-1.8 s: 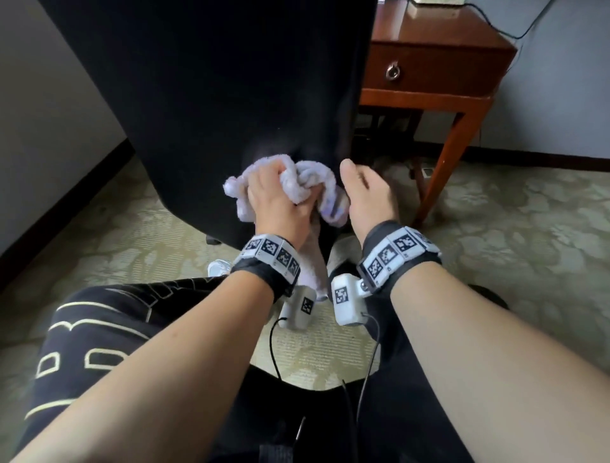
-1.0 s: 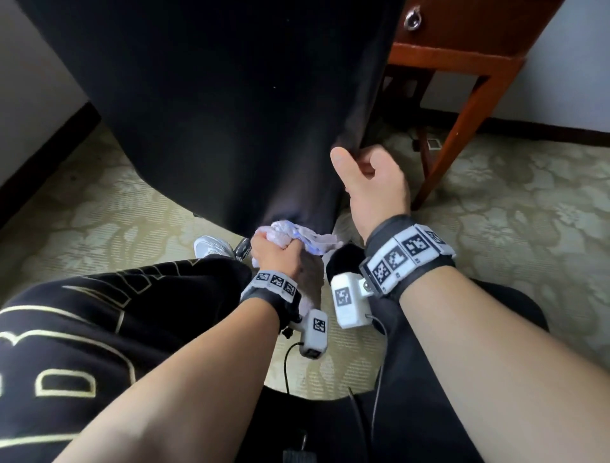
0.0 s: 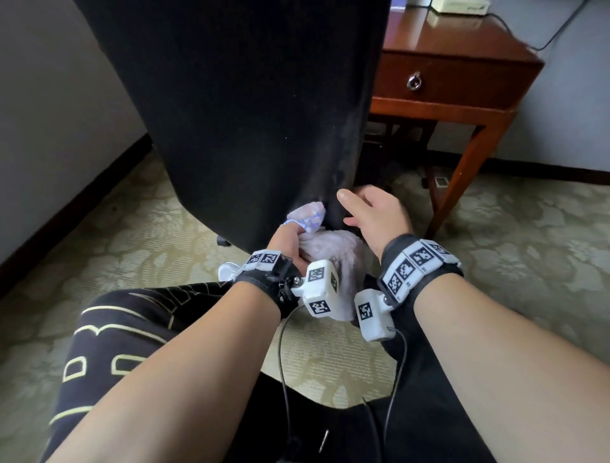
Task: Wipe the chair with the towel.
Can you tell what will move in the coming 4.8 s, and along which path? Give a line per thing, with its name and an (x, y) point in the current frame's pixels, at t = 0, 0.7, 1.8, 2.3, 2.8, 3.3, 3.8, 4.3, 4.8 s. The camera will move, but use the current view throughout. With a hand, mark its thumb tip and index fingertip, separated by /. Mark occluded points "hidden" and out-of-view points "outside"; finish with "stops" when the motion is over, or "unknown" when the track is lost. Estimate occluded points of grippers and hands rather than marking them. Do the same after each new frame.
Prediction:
pale lilac towel: (329, 250) (306, 59) (279, 25) (292, 199) (267, 227) (316, 19) (184, 21) outside outside
black swivel chair: (262, 110) (236, 105) (227, 108) (233, 100) (239, 103) (220, 139) (267, 151) (227, 126) outside
left hand: (309, 230)/(326, 235) outside (285, 38)/outside (304, 201)/(275, 185) (265, 205)/(245, 207) outside outside outside outside
right hand: (339, 193)/(341, 207) (354, 208)/(350, 218) (316, 202)/(301, 195) (323, 215)/(315, 211) (359, 194)/(356, 194) (414, 17)/(394, 22) outside outside outside

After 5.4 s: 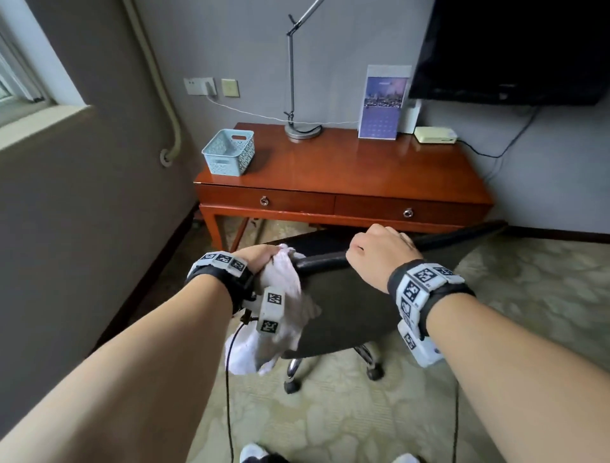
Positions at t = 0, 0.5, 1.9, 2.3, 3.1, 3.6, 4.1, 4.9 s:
pale lilac towel: (286, 301) (388, 329) (461, 176) (450, 171) (472, 180) (490, 226) (457, 256) (350, 288)
black swivel chair: (348, 301) (400, 284) (443, 272) (439, 264) (454, 276) (429, 289) (423, 261) (431, 243)
left hand: (288, 252)/(299, 266) (380, 285)/(386, 297) (469, 164)/(462, 162) (460, 159)/(457, 156) (496, 205)/(495, 189) (481, 252)/(489, 232) (456, 292)/(457, 280) (360, 274)/(355, 272)
right hand: (358, 246)/(357, 259) (449, 253)/(451, 264) unknown

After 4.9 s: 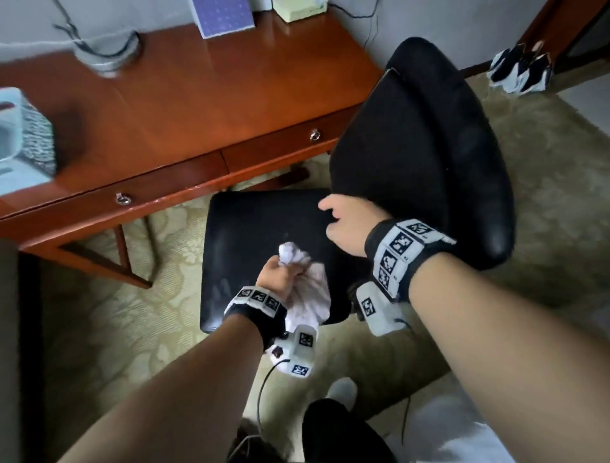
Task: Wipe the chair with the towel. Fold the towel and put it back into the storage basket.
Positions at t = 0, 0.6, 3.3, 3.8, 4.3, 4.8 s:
pale lilac towel: (308, 288) (377, 230) (279, 242) (247, 203) (200, 73) (216, 17)
left hand: (311, 266)/(303, 263) (378, 192)/(384, 211) (183, 297)/(205, 314) (164, 217)/(192, 229) (139, 24)/(180, 72) outside
right hand: (332, 223)/(318, 199) (378, 233)/(401, 213) (283, 242)/(280, 228) (245, 187)/(243, 181) (205, 60)/(193, 43) outside

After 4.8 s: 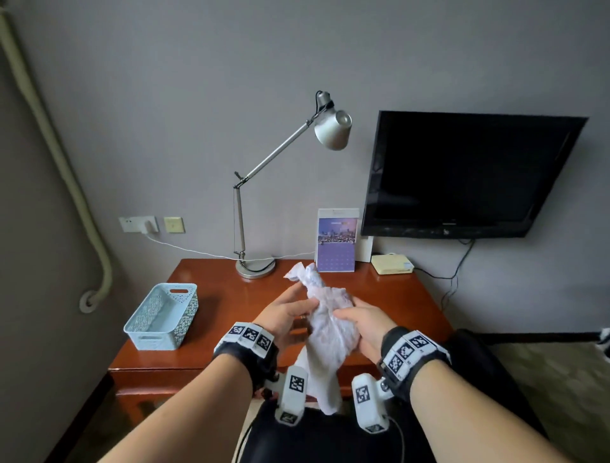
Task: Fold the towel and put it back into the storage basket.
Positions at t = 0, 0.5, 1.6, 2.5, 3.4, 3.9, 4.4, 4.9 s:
pale lilac towel: (328, 329) (266, 271) (190, 198) (236, 190) (226, 186) (248, 197) (241, 205) (230, 191)
left hand: (321, 307)/(318, 284) (258, 247)/(258, 213) (187, 170)/(186, 182) (224, 157)/(234, 154) (225, 152)/(231, 146) (225, 137)/(221, 140) (250, 150)/(253, 156) (224, 128)/(222, 122)
right hand: (332, 317)/(328, 298) (278, 253)/(275, 253) (193, 147)/(199, 152) (246, 141)/(248, 144) (256, 141)/(255, 147) (267, 163)/(275, 161) (246, 147)/(253, 142) (245, 175)/(247, 177)

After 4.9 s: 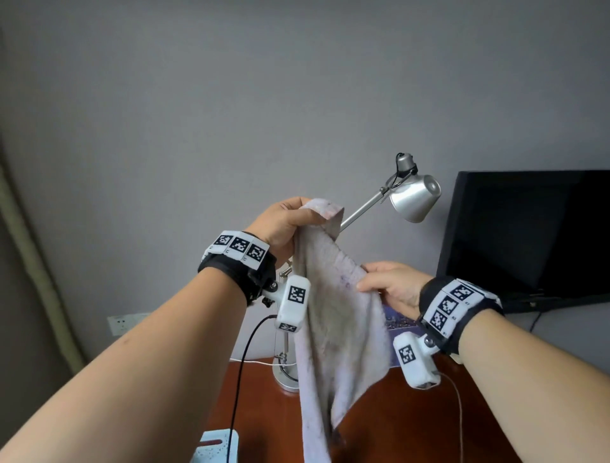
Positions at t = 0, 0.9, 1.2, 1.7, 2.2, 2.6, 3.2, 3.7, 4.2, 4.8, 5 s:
pale lilac towel: (338, 325) (339, 319) (360, 252) (368, 339) (368, 391) (363, 303) outside outside outside (364, 446) (363, 423)
left hand: (325, 223)/(321, 214) (268, 192)/(272, 207) (264, 158)/(272, 168) (277, 213)/(278, 220) (281, 221)/(283, 234) (276, 189)/(280, 198) (295, 399)/(290, 410) (306, 382)/(306, 391) (322, 382)/(321, 395) (314, 366)/(314, 377) (310, 355)/(310, 366)
right hand: (357, 293)/(347, 288) (432, 221)/(425, 223) (447, 189)/(443, 183) (447, 263)/(447, 257) (447, 242)/(447, 249) (467, 206)/(471, 209) (448, 414)/(444, 411) (416, 403)/(415, 407) (389, 410)/(390, 410) (413, 394)/(411, 390) (420, 371)/(417, 369)

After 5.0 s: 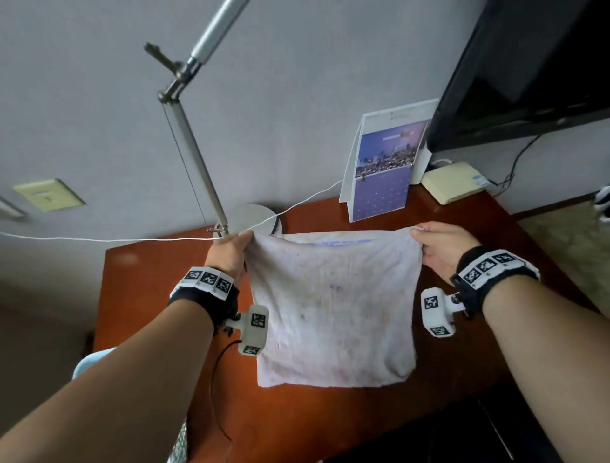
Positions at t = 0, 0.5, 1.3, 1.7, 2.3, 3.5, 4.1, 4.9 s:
pale lilac towel: (334, 307) (359, 213) (339, 249) (345, 319) (339, 327) (355, 319) (336, 315) (104, 432)
left hand: (255, 232)/(257, 245) (201, 188)/(216, 184) (210, 188)/(213, 188) (243, 335)/(248, 335) (264, 294)/(259, 293) (321, 307)/(319, 312) (334, 318)/(320, 323) outside/(85, 436)
right hand: (413, 235)/(408, 233) (519, 144)/(517, 141) (485, 178)/(487, 170) (446, 315)/(442, 314) (416, 293)/(413, 289) (395, 311)/(396, 302) (345, 317)/(357, 317) (138, 420)/(135, 408)

